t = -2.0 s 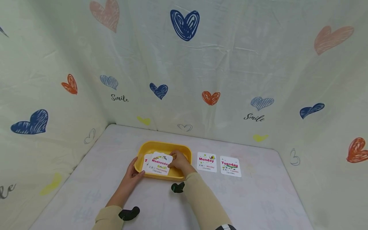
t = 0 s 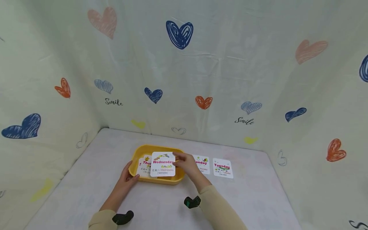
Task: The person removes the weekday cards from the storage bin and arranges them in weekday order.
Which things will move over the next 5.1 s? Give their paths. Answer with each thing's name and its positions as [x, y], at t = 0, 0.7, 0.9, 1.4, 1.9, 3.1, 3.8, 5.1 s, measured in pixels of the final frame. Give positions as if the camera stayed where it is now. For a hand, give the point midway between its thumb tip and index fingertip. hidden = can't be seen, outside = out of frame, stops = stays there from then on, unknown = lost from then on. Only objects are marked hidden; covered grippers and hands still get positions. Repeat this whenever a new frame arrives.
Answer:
Wednesday card: [163, 164] [179, 164] [184, 163] [199, 168] [213, 174] [233, 175] [240, 170] [245, 171]
right hand: [171, 159] [185, 160] [191, 160] [207, 165] [221, 172] [243, 174] [249, 172] [253, 173]

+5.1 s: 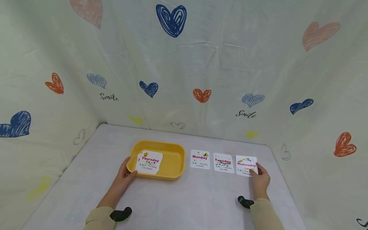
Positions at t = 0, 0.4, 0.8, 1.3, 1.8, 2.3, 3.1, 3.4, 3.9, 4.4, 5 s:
right hand: [255, 168] [255, 169] [255, 169] [255, 169] [254, 169] [255, 168] [231, 161] [216, 156] [195, 150] [175, 158] [161, 159]

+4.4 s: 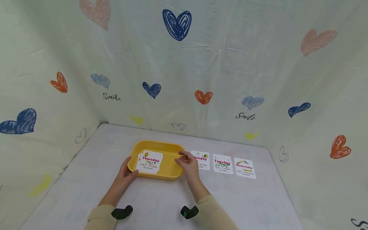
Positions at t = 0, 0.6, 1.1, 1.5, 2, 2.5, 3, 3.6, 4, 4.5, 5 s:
Thursday card: [150, 162] [150, 162] [150, 162] [150, 162] [151, 161] [151, 162] [151, 161] [153, 160] [153, 161] [154, 161] [162, 155]
right hand: [176, 158] [163, 159] [159, 157] [158, 158] [157, 161] [156, 161] [157, 161] [159, 159] [159, 157] [159, 155] [168, 150]

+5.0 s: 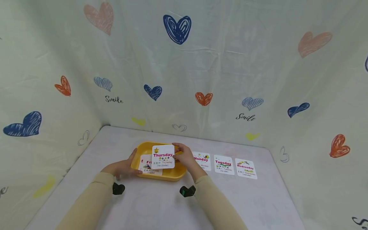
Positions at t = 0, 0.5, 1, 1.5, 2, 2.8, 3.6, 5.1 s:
Thursday card: [163, 157] [176, 161] [190, 168] [196, 175] [201, 180] stops
right hand: [170, 151] [184, 155] [198, 164] [205, 171] [209, 177] [209, 180] stops

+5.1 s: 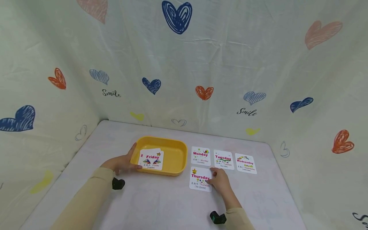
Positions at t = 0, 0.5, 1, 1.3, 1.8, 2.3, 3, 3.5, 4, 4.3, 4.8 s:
right hand: [208, 177] [206, 175] [185, 165] [171, 165] [162, 161] [158, 160] [157, 160] [158, 160] [159, 159] [161, 158] [162, 155]

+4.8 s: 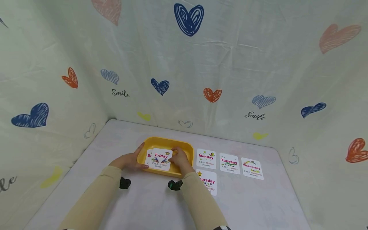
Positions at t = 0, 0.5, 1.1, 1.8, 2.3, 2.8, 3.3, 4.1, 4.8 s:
Friday card: [161, 159] [163, 158] [166, 156] [181, 160] [197, 167] [212, 177] [224, 183] [232, 186] [233, 187]
right hand: [168, 156] [169, 153] [174, 150] [190, 154] [206, 163] [222, 173] [234, 179] [241, 183] [241, 185]

